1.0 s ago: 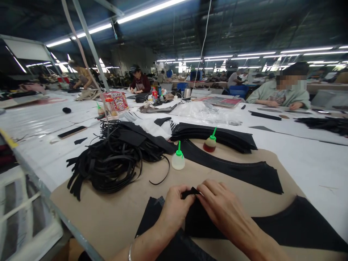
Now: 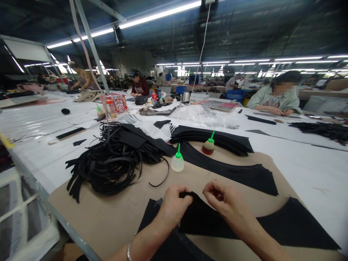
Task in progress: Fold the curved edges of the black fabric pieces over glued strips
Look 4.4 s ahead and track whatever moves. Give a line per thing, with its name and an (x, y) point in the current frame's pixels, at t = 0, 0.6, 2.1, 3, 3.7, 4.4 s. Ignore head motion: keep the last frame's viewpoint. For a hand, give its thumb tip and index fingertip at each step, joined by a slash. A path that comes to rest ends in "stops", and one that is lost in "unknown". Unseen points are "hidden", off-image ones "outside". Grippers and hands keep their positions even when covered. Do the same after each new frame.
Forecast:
curved black fabric piece: (258, 226) (256, 230) (121, 160) stops
left hand: (192, 199)/(195, 201) (194, 200)/(198, 204) (88, 120)/(83, 115) (151, 188)/(158, 183) (117, 186)/(122, 185) (119, 187)/(122, 188)
right hand: (206, 192)/(206, 200) (202, 192)/(198, 197) (151, 164)/(146, 156) (179, 198)/(170, 193) (150, 194)/(148, 200) (123, 175)/(128, 181)

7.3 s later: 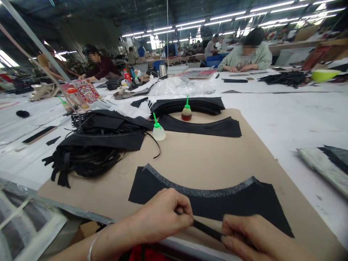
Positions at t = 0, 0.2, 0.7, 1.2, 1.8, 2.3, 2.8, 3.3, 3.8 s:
narrow black strip: (207, 229) (202, 203) (199, 199) (199, 198) (202, 196) (202, 197) (202, 197) (201, 197) (207, 197)
left hand: (188, 219)/(192, 227) (189, 200)/(189, 205) (184, 193)/(186, 195) (182, 193)/(186, 193) (185, 191)/(189, 194) (185, 192)/(189, 195) (185, 191)/(189, 194) (184, 191)/(188, 192) (197, 207)/(210, 200)
right hand: (219, 227)/(230, 244) (216, 204)/(221, 217) (213, 195)/(215, 205) (215, 194)/(220, 204) (218, 193)/(223, 204) (218, 193)/(223, 204) (218, 193)/(223, 204) (218, 195)/(222, 199) (226, 195)/(232, 200)

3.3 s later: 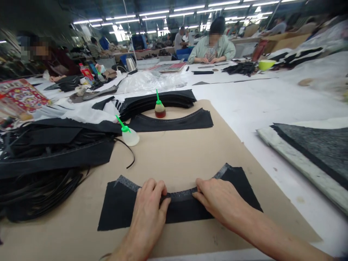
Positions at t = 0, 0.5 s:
left hand: (163, 198)/(167, 199) (177, 214)/(190, 201)
right hand: (198, 191)/(202, 194) (205, 190)/(210, 193)

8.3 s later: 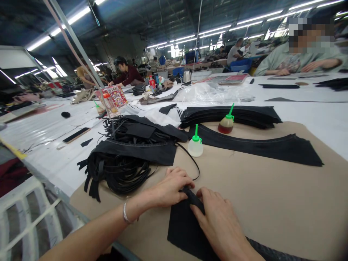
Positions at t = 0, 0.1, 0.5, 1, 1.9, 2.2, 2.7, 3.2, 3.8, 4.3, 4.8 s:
curved black fabric piece with gray edge: (245, 249) (245, 249) (242, 248) (235, 243) (230, 240) (230, 239) (231, 239) outside outside outside outside
left hand: (187, 195)/(195, 190) (186, 196)/(194, 192) (184, 193)/(190, 191) (179, 207)/(190, 198) (178, 211)/(187, 199) (177, 212)/(187, 199) (176, 215)/(186, 199) (179, 208)/(184, 205) (193, 205)/(204, 214) (195, 215)/(207, 213) (193, 223)/(210, 219)
right hand: (198, 204)/(197, 200) (198, 203)/(196, 201) (199, 203)/(192, 202) (194, 200)/(186, 198) (197, 207)/(183, 192) (198, 209)/(183, 191) (195, 211)/(178, 189) (205, 217)/(200, 209) (212, 220)/(204, 217) (217, 225)/(209, 228) (226, 235)/(219, 240)

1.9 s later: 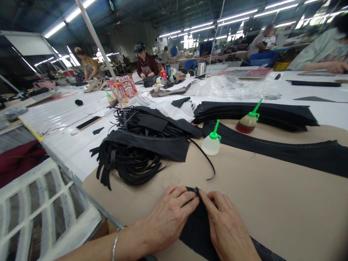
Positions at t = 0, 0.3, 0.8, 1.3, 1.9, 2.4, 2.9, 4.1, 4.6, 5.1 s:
curved black fabric piece with gray edge: (256, 253) (254, 252) (256, 252) outside outside outside outside outside outside outside
left hand: (192, 211)/(203, 200) (191, 212)/(202, 200) (190, 215)/(202, 200) (194, 208)/(200, 206) (210, 208)/(222, 219) (212, 219)/(226, 218) (210, 226)/(228, 225) (238, 258)/(264, 253) outside outside
right hand: (212, 209)/(198, 192) (214, 212)/(197, 191) (211, 213)/(192, 187) (222, 222)/(216, 212) (230, 226)/(221, 221) (236, 233)/(228, 235) (248, 246)/(238, 250) outside outside outside

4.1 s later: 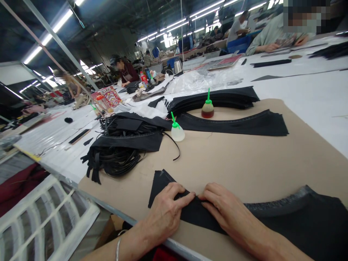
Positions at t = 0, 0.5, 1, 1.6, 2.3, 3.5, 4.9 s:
curved black fabric piece with gray edge: (245, 220) (245, 221) (252, 234) (250, 238) (251, 241) (240, 250) (254, 260)
left hand: (181, 201)/(198, 194) (184, 204)/(199, 199) (181, 208)/(198, 203) (195, 209)/(209, 209) (198, 218)/(216, 211) (219, 225)/(237, 234) (251, 247)/(266, 249)
right hand: (204, 201)/(200, 206) (209, 205)/(206, 212) (208, 210)/(204, 213) (217, 214)/(211, 218) (227, 220)/(222, 226) (245, 234)/(240, 237) (279, 252)/(280, 260)

